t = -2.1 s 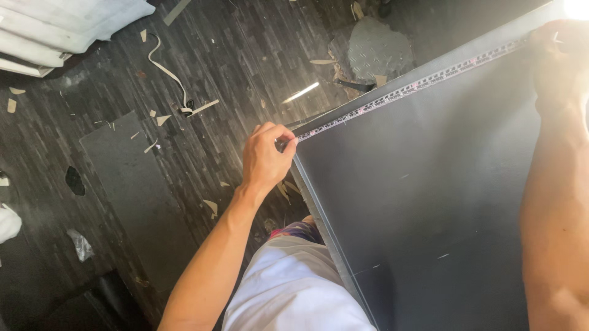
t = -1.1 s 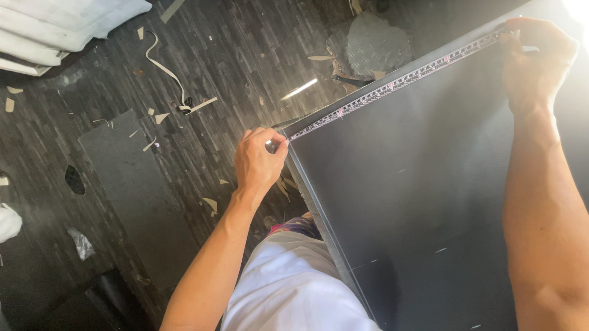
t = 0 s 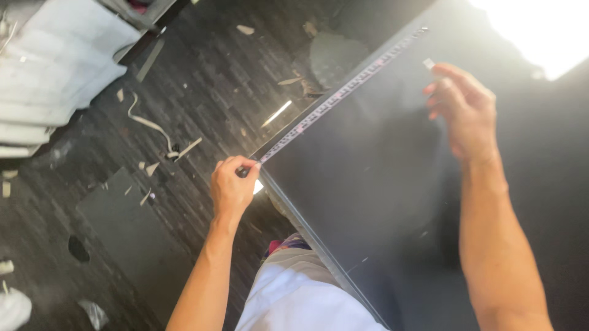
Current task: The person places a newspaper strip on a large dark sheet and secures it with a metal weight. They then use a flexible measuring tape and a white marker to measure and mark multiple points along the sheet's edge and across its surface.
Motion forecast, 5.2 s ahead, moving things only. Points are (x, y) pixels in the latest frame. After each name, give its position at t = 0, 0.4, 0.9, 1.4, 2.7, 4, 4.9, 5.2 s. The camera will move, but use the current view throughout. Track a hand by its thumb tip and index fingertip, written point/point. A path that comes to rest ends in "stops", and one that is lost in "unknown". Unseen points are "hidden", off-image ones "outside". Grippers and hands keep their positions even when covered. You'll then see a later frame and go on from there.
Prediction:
tape measure with black case and strap: (337, 97) (356, 72) (440, 135) outside outside outside outside outside
white marker pen: (433, 70) (494, 191) outside outside outside outside outside outside
left hand: (258, 166)/(253, 167) (277, 132)/(272, 129) (373, 165)/(371, 160) (489, 292)/(494, 288) outside outside outside outside
right hand: (444, 84)/(435, 71) (487, 198)/(486, 183) outside/(567, 326) outside outside outside outside outside

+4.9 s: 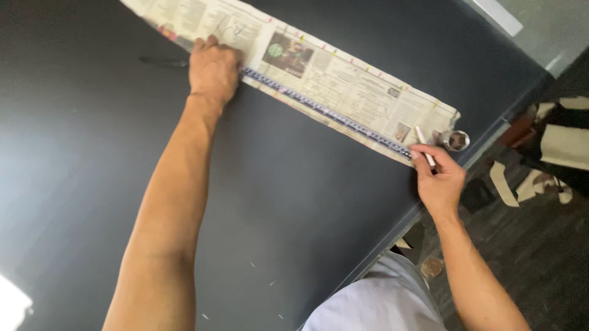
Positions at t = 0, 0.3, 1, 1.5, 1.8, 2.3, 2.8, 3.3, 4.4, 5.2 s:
tape measure with black case and strap: (320, 109) (320, 109) (318, 107) (321, 107) (320, 106) (322, 102) (322, 112) (327, 175) (331, 176) (333, 172)
white marker pen: (425, 146) (426, 146) (426, 145) (423, 143) (421, 141) (423, 138) (423, 136) (417, 121) (416, 116) (414, 111)
left hand: (238, 65)/(236, 66) (236, 68)/(232, 68) (233, 66)/(231, 69) (240, 69)/(233, 69) (240, 70)/(232, 68) (240, 68)/(236, 64) (248, 128)/(246, 130) (264, 219)/(259, 219) (270, 223)/(265, 226) (272, 221)/(267, 225)
right hand: (414, 154)/(415, 147) (414, 152)/(415, 146) (411, 150)/(416, 141) (410, 150)/(414, 140) (408, 148)/(412, 139) (410, 146)/(413, 137) (410, 141)/(413, 133) (407, 125)/(406, 119) (408, 121)/(404, 119) (406, 117)/(403, 114)

